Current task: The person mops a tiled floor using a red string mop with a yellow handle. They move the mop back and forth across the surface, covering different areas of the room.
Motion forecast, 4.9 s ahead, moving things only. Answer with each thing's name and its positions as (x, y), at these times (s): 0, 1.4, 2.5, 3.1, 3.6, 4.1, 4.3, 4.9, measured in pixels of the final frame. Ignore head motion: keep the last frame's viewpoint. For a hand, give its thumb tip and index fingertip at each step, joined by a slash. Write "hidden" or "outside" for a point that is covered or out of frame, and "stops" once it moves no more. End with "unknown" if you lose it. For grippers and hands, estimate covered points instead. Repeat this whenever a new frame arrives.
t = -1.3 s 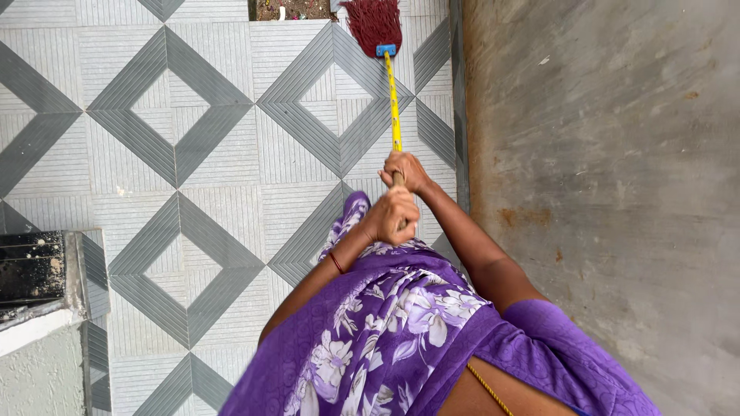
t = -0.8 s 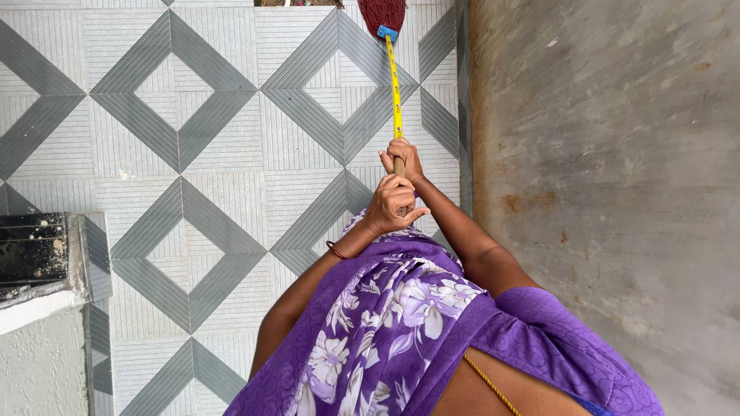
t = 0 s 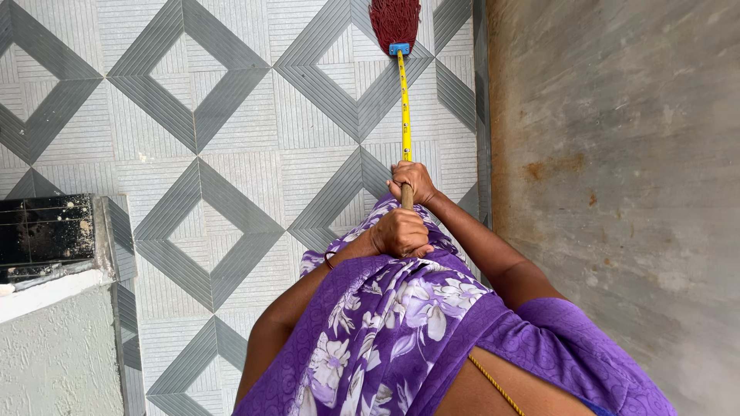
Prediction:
red string mop with yellow handle: (406, 113) (402, 71) (411, 11) (394, 101) (388, 131) (401, 48) (402, 10) (395, 70)
left hand: (435, 250)/(414, 245) (431, 194)/(412, 201) (434, 105)/(416, 112) (423, 229)/(401, 234) (424, 270)/(402, 268) (440, 178)/(422, 182) (433, 123)/(418, 129) (410, 174)/(414, 161)
right hand: (390, 182)/(404, 187) (387, 146)/(399, 150) (392, 77)/(405, 80) (377, 175)/(395, 174) (378, 197)/(396, 202) (391, 125)/(406, 131) (386, 87)/(404, 90) (382, 142)/(398, 140)

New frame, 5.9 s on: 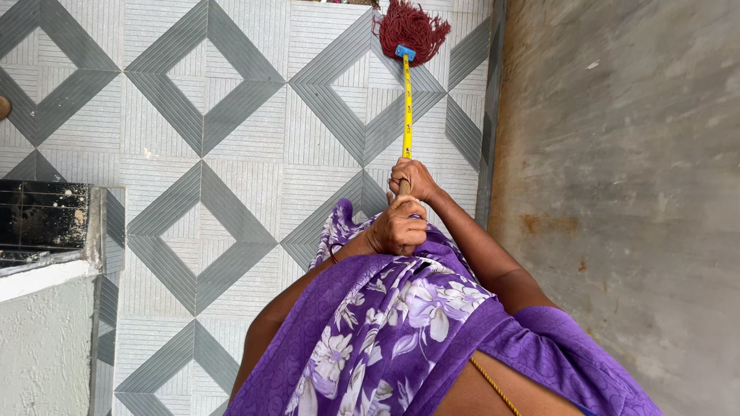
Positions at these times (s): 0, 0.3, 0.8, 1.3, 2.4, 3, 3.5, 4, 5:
red string mop with yellow handle: (408, 113) (425, 68) (437, 33) outside outside outside outside outside outside
left hand: (417, 235)/(412, 238) (442, 185)/(439, 189) (456, 155)/(453, 158) (453, 91)/(449, 91) outside outside outside outside outside
right hand: (393, 183)/(406, 185) (411, 146)/(424, 146) (423, 127)/(434, 123) (423, 74)/(432, 71) outside outside outside outside outside

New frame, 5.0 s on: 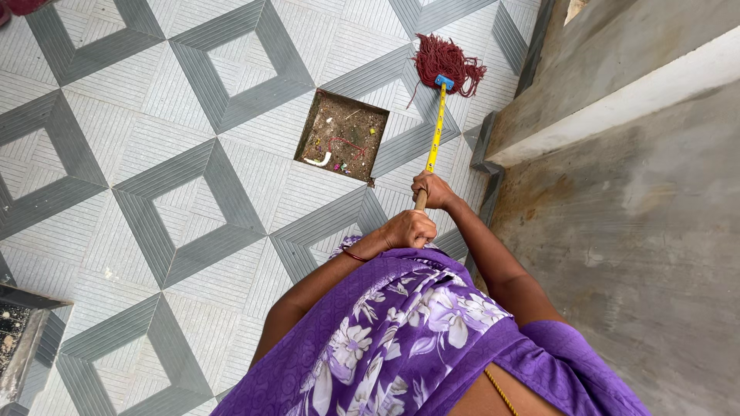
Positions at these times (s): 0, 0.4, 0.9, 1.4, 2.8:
red string mop with yellow handle: (437, 134) (411, 172) (387, 238) (413, 197) (394, 229)
left hand: (421, 237)/(420, 237) (395, 277)/(393, 277) (371, 372)/(367, 374) (396, 313)/(394, 316) (372, 351)/(367, 350)
right hand: (416, 198)/(423, 196) (393, 228)/(401, 226) (370, 297)/(382, 297) (389, 256)/(402, 254) (357, 285)/(373, 286)

